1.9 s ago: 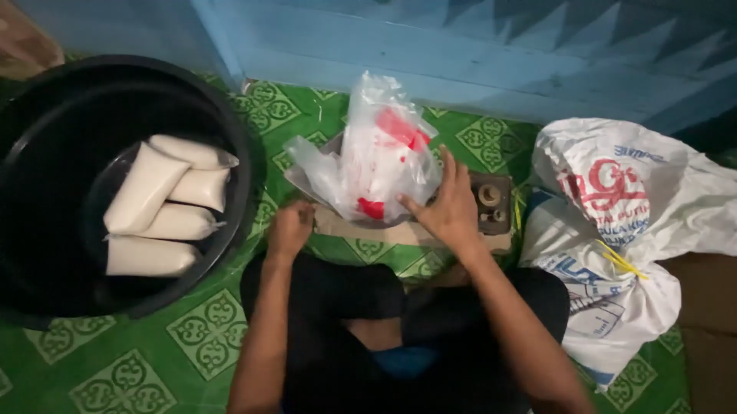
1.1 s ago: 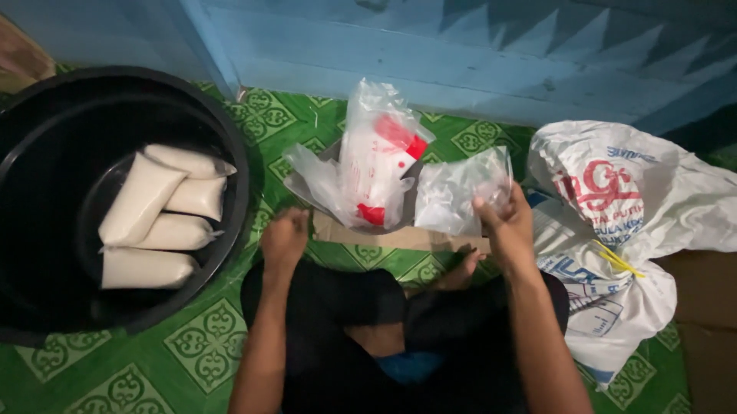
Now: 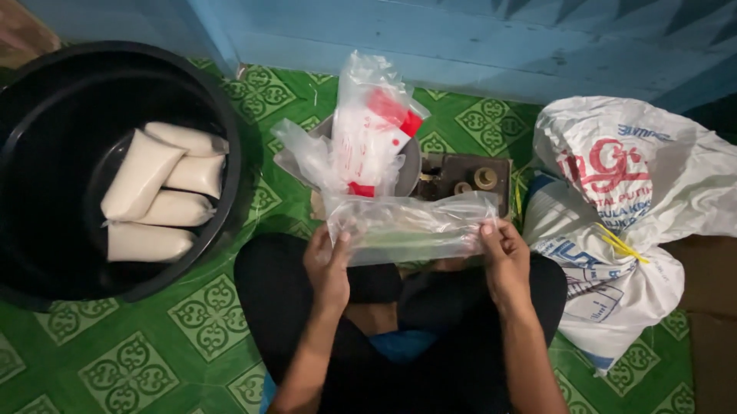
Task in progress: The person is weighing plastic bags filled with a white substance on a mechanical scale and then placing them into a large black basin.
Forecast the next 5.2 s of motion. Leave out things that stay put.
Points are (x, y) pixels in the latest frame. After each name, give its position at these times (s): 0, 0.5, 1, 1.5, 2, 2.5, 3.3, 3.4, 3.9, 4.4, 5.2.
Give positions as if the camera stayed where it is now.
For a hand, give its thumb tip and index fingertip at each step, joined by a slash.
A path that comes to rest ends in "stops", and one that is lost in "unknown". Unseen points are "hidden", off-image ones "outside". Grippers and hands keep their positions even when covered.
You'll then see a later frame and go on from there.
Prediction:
clear plastic bag: (410, 228) (423, 234) (420, 254) (410, 233) (409, 231) (392, 234) stops
thin red-striped pack of plastic bags: (364, 149) (364, 149) (364, 149) (364, 149) (364, 149) (356, 145) (363, 131) (355, 122) (246, 161) (234, 183) (222, 205)
white and red Bawang pack of plastic bags: (396, 121) (396, 121) (396, 121) (396, 121) (396, 121) (396, 121) (396, 121) (396, 121) (371, 138) (327, 124) (351, 133)
left hand: (355, 231)/(341, 219) (347, 236)/(337, 221) (366, 243)/(348, 234) (372, 233)/(346, 208) (380, 253)/(365, 232) (367, 180)/(357, 157) (342, 119)/(344, 106) (328, 114)/(327, 99) (225, 136)/(197, 122) (224, 152)/(205, 135) (217, 203)/(200, 194)
right hand: (488, 225)/(483, 221) (491, 232)/(492, 226) (489, 242)/(492, 243) (454, 240)/(458, 241) (443, 240)/(454, 231) (417, 191)/(425, 160) (429, 136)/(443, 116) (420, 123)/(452, 95) (398, 126)/(407, 109) (384, 96)/(383, 87) (388, 131)/(405, 106)

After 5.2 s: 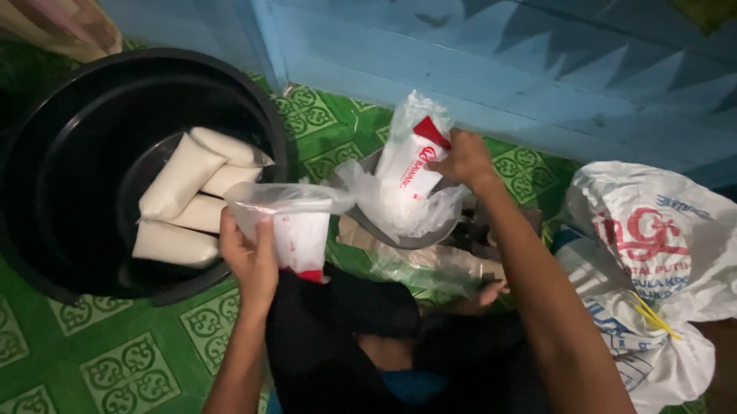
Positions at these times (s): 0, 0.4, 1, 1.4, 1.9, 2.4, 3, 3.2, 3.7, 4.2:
thin red-striped pack of plastic bags: (296, 224) (243, 284) (241, 315) stops
white and red Bawang pack of plastic bags: (411, 169) (409, 178) (455, 130) (496, 172) (470, 279) (476, 293) (459, 294) (448, 289) (360, 286) (265, 359)
left hand: (273, 218)/(259, 207) (203, 288)/(188, 287) (220, 316)/(214, 311) (228, 319)/(229, 316) (383, 299)/(410, 270) (460, 300)/(455, 290) (455, 303)/(451, 299) (443, 302)/(439, 296) (335, 321)/(304, 279) (226, 413)/(225, 403)
right hand: (429, 167)/(448, 146) (428, 174)/(441, 170) (482, 134)/(490, 122) (536, 170)/(553, 146) (507, 291)/(495, 272) (482, 302)/(471, 289) (468, 297)/(460, 285) (462, 294)/(452, 276) (417, 277)/(413, 258) (313, 344)/(300, 323)

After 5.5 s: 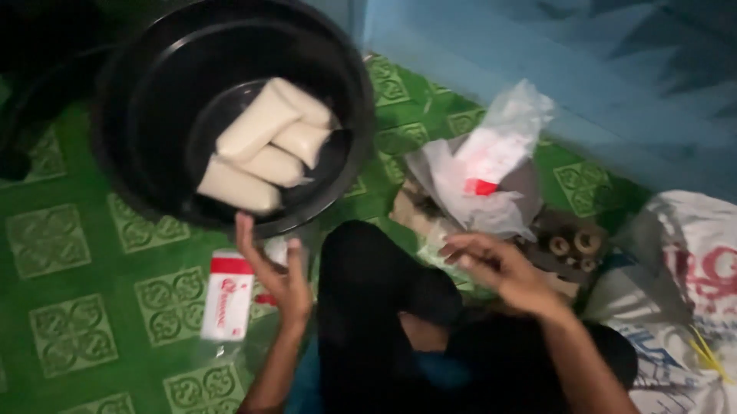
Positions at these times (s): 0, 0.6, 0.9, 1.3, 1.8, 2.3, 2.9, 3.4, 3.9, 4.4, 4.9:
wide red-striped pack of plastic bags: (499, 147) (499, 147) (504, 143) (511, 148) (609, 115) (604, 195) (534, 255) (404, 266) (197, 323) (212, 329) (214, 322)
left hand: (297, 237)/(249, 217) (499, 136)/(498, 101) (493, 137)/(480, 116) (487, 138)/(485, 127) (590, 130)/(566, 77) (568, 221)/(544, 191) (518, 270)/(529, 213) (384, 285)/(390, 248) (174, 342)/(166, 334) (211, 334)/(192, 341) (376, 228)/(346, 202)
right hand: (464, 262)/(448, 242) (558, 140)/(561, 136) (541, 124)/(543, 124) (537, 136)/(542, 128) (657, 110)/(686, 101) (685, 193)/outside (648, 253)/(625, 298) (490, 307)/(455, 276) (472, 268)/(452, 256) (443, 301)/(431, 293) (483, 257)/(476, 244)

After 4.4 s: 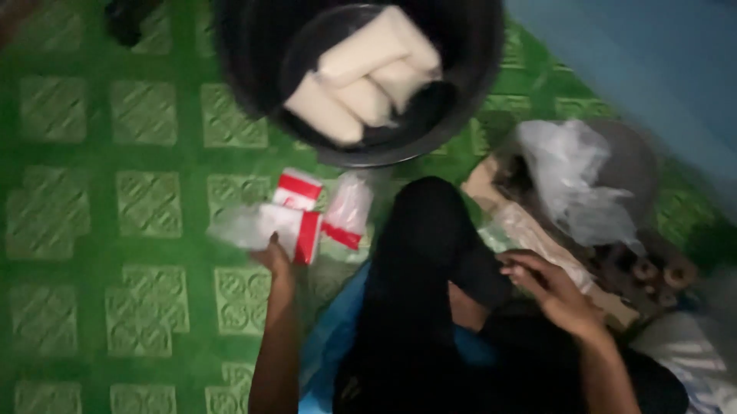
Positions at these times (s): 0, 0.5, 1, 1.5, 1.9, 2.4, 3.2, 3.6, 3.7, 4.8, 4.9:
clear plastic bag: (593, 213) (593, 213) (598, 212) (675, 207) (718, 284) (607, 292) (669, 292) (669, 292) (669, 292) hidden hidden
clear plastic bag: (567, 161) (567, 161) (573, 150) (637, 162) (677, 189) (504, 239) (513, 256) (533, 286) (558, 288) (582, 260) (592, 256)
left hand: (273, 234)/(256, 235) (493, 172)/(469, 136) (551, 193)/(591, 163) (613, 143)/(631, 134) (643, 174)/(684, 149) (490, 215)/(499, 197) (484, 256)/(485, 233) (506, 287)/(486, 258) (511, 300)/(494, 262) (546, 258)/(537, 249) (562, 219)/(570, 207)
right hand: (516, 273)/(503, 261) (588, 240)/(585, 224) (615, 225)/(628, 234) (710, 249)/(705, 233) outside (631, 335)/(626, 307) (579, 293)/(550, 288) (554, 334)/(555, 296) (555, 323)/(571, 287) (580, 304)/(597, 300) (589, 291)/(593, 293)

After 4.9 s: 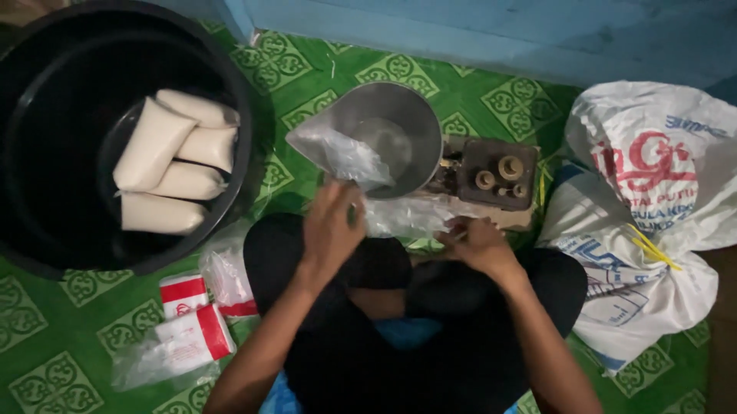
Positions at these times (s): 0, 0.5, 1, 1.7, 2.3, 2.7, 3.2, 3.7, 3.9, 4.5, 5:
clear plastic bag: (349, 158) (350, 160) (390, 216) (429, 238) (426, 233) (423, 222) (436, 221) stops
small brass weights: (511, 191) (511, 191) (511, 191) (511, 191) (511, 191) (511, 191) (511, 191) (522, 198) (519, 200) (516, 202) (531, 202)
left hand: (362, 205)/(360, 191) (350, 173)/(357, 174) (362, 214)/(368, 209) (421, 251)/(352, 202) (384, 237)/(365, 224) (381, 220)/(358, 197) (423, 252)/(432, 218) (435, 242)/(440, 212) (427, 244)/(432, 211) (414, 271)/(414, 229) (352, 347)/(336, 321)
right hand: (438, 237)/(452, 232) (418, 202)/(413, 191) (417, 180)/(417, 146) (455, 236)/(476, 203) (475, 241)/(483, 242) (463, 233)/(478, 223) (520, 214)/(538, 195) (516, 205)/(516, 199) (513, 205)/(516, 199) (502, 205)/(510, 195) (521, 204)/(523, 199)

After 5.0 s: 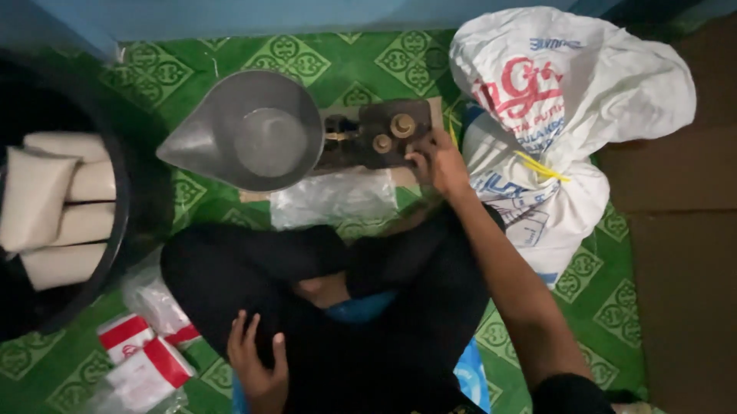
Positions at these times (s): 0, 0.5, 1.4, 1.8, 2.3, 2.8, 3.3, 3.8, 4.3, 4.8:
large brass weight: (402, 125) (402, 125) (402, 125) (402, 125) (405, 131) (433, 179) (428, 189) stops
medium brass weight: (382, 144) (382, 144) (382, 144) (382, 144) (382, 143) (382, 140) (403, 204) stops
small brass weights: (412, 153) (416, 189) (407, 188) hidden hidden hidden hidden hidden hidden hidden
left hand: (281, 340)/(258, 320) (287, 287)/(271, 261) (343, 247)/(330, 223) (388, 200)/(387, 179) (386, 160)/(383, 146) (387, 155)/(385, 145) (406, 204)/(403, 212) (408, 213)/(406, 212) (397, 214)/(400, 201) (400, 225)/(406, 209)
right hand: (413, 156)/(413, 151) (418, 198)/(419, 196) (397, 191)/(407, 191) (408, 166)/(423, 155) (416, 137)/(412, 124) (430, 187)/(445, 185) (428, 195)/(434, 176) (431, 192)/(433, 182) (507, 231)/(524, 212) unknown

